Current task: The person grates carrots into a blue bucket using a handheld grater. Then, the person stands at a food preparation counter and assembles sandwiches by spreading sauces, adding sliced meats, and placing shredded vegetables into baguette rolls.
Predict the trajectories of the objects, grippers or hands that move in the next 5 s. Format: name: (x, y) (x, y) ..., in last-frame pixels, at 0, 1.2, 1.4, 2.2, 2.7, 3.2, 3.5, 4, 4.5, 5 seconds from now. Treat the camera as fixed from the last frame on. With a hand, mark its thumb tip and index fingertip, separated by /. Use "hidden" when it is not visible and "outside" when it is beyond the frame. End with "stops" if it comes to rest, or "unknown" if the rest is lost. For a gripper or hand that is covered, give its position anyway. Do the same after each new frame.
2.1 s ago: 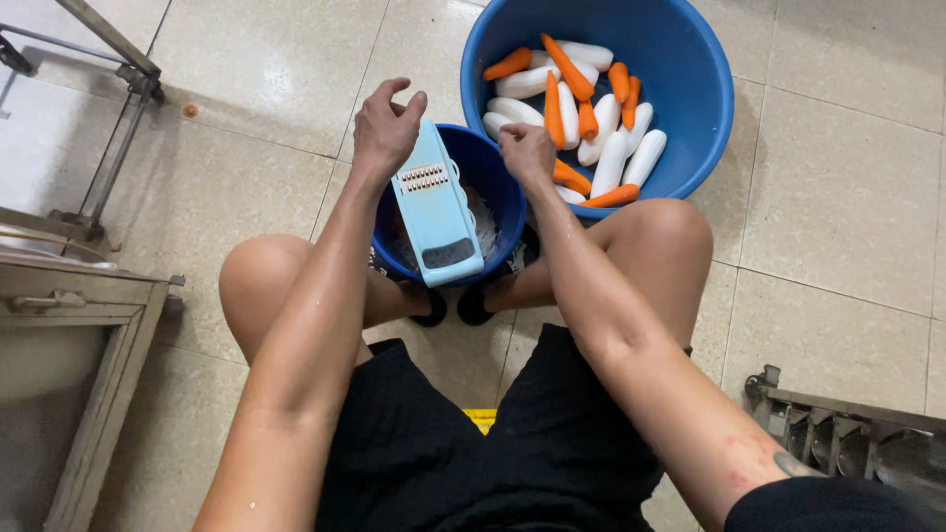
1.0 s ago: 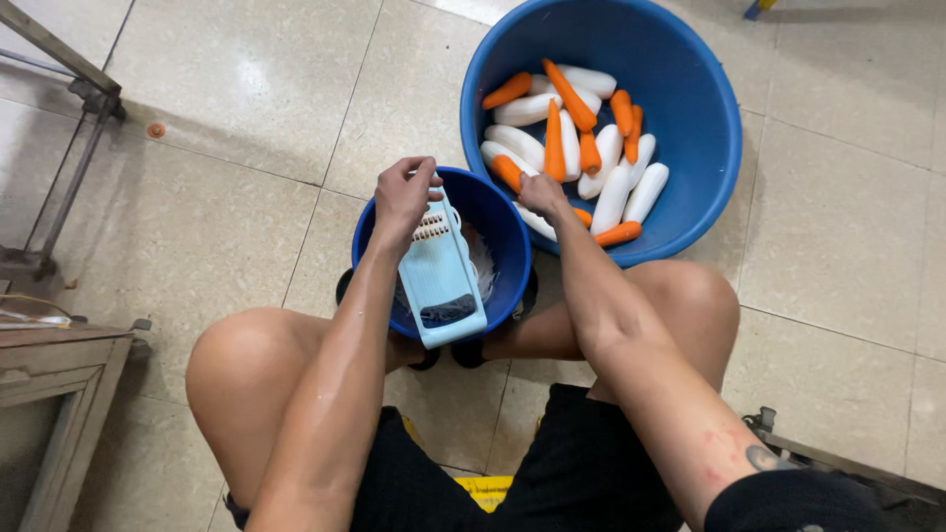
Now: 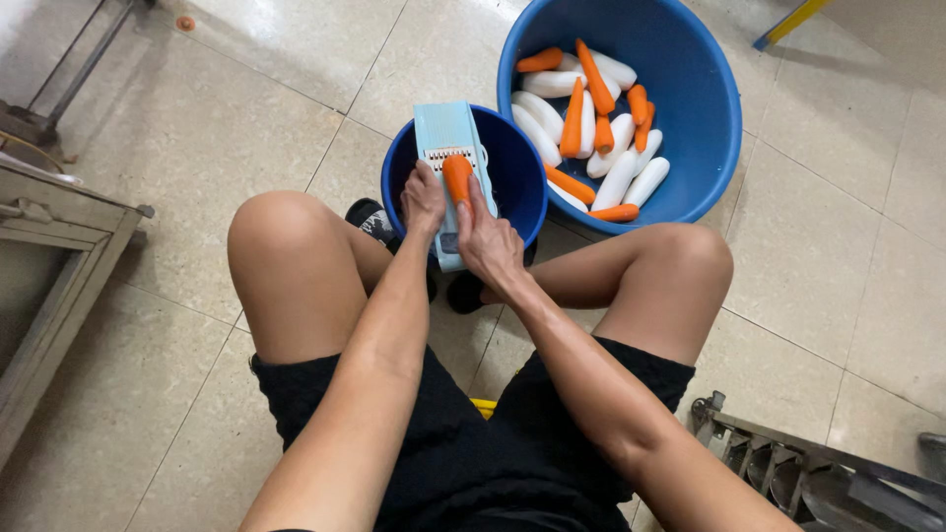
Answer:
light blue grater: (451, 177) (453, 193) (453, 179) (458, 200) (451, 180) (452, 180) (458, 197) (460, 199) (453, 185) (452, 178)
thick peeled carrot: (460, 183) (441, 114) (458, 201) (446, 101) (453, 162) (458, 201) (443, 88) (437, 93) (449, 156) (460, 202)
left hand: (420, 156)/(427, 168) (415, 158)/(432, 174) (417, 159)/(437, 176) (422, 159)/(434, 182) (417, 158)/(436, 181) (418, 159)/(436, 179) (421, 159)/(435, 184) (422, 161)/(436, 188) (421, 158)/(435, 181) (419, 158)/(439, 180)
right hand: (461, 208)/(476, 170) (443, 131)/(460, 98) (464, 223)/(477, 182) (442, 123)/(460, 87) (455, 194)/(469, 151) (460, 232)/(471, 187) (441, 114)/(461, 78) (432, 114)/(449, 77) (451, 181)/(466, 142) (464, 231)/(475, 190)

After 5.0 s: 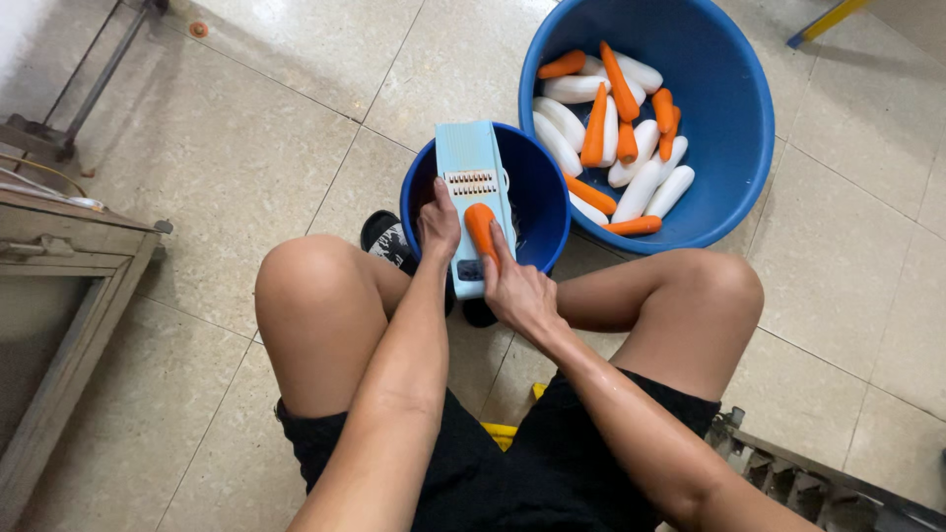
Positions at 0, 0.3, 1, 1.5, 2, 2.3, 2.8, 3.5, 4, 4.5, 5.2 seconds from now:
light blue grater: (473, 199) (479, 219) (473, 210) (479, 218) (479, 219) (472, 197) (479, 219) (469, 209) (477, 219) (475, 196) (448, 178)
thick peeled carrot: (482, 231) (465, 120) (474, 169) (461, 121) (464, 136) (484, 216) (466, 132) (474, 186) (454, 121) (487, 230) (460, 184)
left hand: (439, 180)/(459, 198) (443, 178)/(454, 202) (440, 177)/(458, 201) (443, 180)/(456, 203) (444, 179)/(456, 208) (441, 178)/(459, 201) (443, 177)/(454, 199) (438, 179)/(455, 204) (438, 181)/(451, 210) (439, 178)/(451, 203) (414, 164)/(431, 187)
right hand: (486, 261)/(497, 218) (464, 136)/(480, 101) (478, 195)/(490, 158) (463, 136)/(478, 101) (463, 158)/(478, 118) (490, 236)/(499, 197) (471, 154)/(482, 119) (478, 208)/(488, 174) (454, 132)/(466, 108) (492, 261)/(501, 219) (469, 210)/(473, 174)

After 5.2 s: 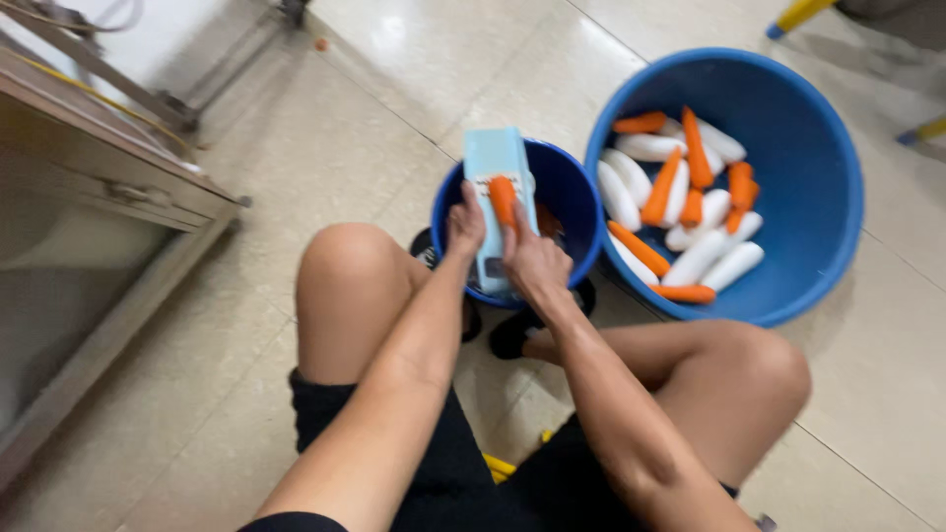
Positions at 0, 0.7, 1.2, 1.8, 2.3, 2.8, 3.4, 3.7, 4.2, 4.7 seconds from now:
light blue grater: (498, 199) (529, 227) (523, 222) (524, 224) (517, 235) (522, 241) (524, 242) (520, 225) (517, 232) (525, 246)
thick peeled carrot: (504, 204) (529, 243) (521, 246) (514, 253) (516, 191) (515, 136) (523, 140) (518, 255) (521, 197) (520, 134)
left hand: (468, 180)/(482, 205) (496, 203)/(503, 232) (490, 195)/(502, 230) (491, 198)/(508, 223) (489, 196)/(503, 221) (492, 196)/(501, 233) stops
right hand: (507, 230)/(519, 197) (523, 274)/(544, 241) (517, 282)/(537, 244) (516, 278)/(532, 247) (521, 218)/(534, 192) (515, 158)/(530, 137) (523, 161)/(539, 141) (522, 280)/(535, 252) (525, 225)/(538, 199) (519, 141)/(534, 122)

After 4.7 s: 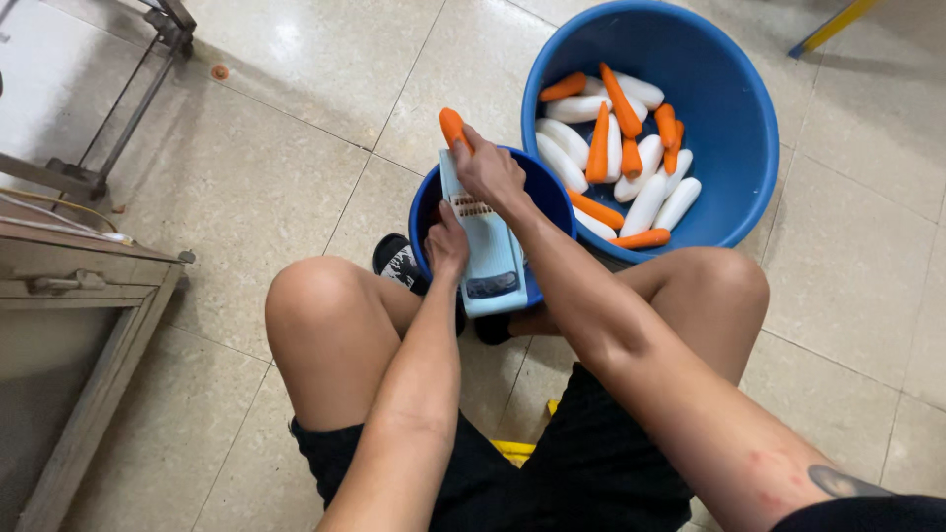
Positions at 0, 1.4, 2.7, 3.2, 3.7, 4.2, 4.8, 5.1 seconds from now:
light blue grater: (483, 236) (465, 230) stops
thick peeled carrot: (454, 132) (578, 150) hidden hidden hidden hidden hidden (561, 143)
left hand: (445, 201)/(454, 224) (494, 54)/(487, 4) unknown
right hand: (454, 139)/(464, 117) (573, 173)/(591, 156) unknown

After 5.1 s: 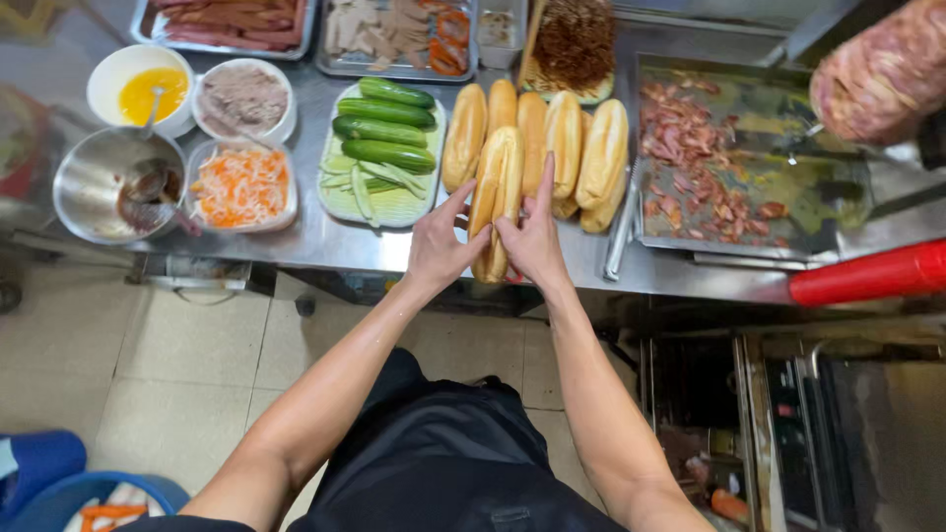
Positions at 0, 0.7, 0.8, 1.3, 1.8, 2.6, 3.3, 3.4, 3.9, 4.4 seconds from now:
split baguette roll: (495, 202) (378, 186) (367, 179) (289, 136) (172, 129) (44, 162) (49, 164) (51, 167) (81, 139) (78, 106)
small metal spoon: (152, 111) (152, 111) (152, 111) (152, 111) (152, 111) (142, 92) (140, 107) (144, 107) (153, 91) (153, 133)
left hand: (489, 229)/(474, 179) (318, 199)/(335, 172) (317, 196)/(319, 156) (229, 163)/(197, 89) (157, 158)/(134, 121) (59, 195)/outside (56, 190)/outside (60, 191)/outside (89, 176)/outside (88, 165)/outside
right hand: (501, 220)/(555, 156) (380, 201)/(396, 128) (365, 197)/(344, 136) (277, 153)/(267, 70) (171, 130)/(140, 48) (131, 111)/(119, 99) (114, 90)/(123, 92) (120, 93)/(130, 96) (141, 67)/(138, 75) (134, 116)/(118, 119)

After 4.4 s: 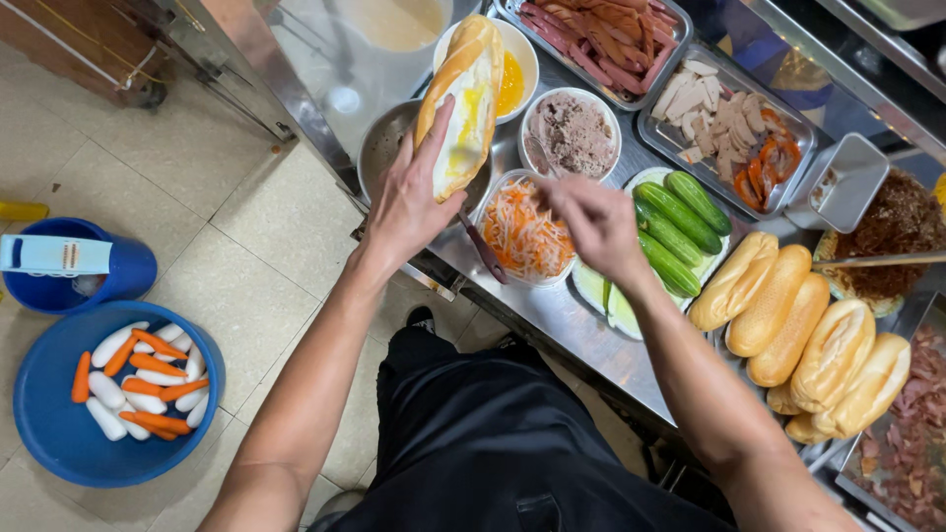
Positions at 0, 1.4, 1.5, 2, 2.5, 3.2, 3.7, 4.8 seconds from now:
split baguette roll: (460, 109) (479, 113) (479, 112) (468, 129) (475, 136) (534, 102) (534, 94) (535, 120)
small metal spoon: (517, 180) hidden hidden hidden hidden hidden hidden (490, 98)
metal pate spreader: (550, 160) (563, 162) (554, 157) (547, 175) (588, 178) (562, 165) (550, 137) (634, 109)
left hand: (459, 194)/(444, 93) (483, 187)/(459, 101) (483, 187)/(457, 101) (475, 200)/(447, 116) (479, 203)/(457, 115) (522, 192)/(518, 73) (527, 184)/(513, 63) (508, 211)/(515, 116)
right hand: (551, 194)/(533, 187) (573, 170)/(569, 158) (576, 180)/(574, 170) (562, 191)/(555, 181) (619, 181)/(602, 173) (635, 197)/(616, 188) (574, 204)/(577, 175) (688, 106)/(666, 103)

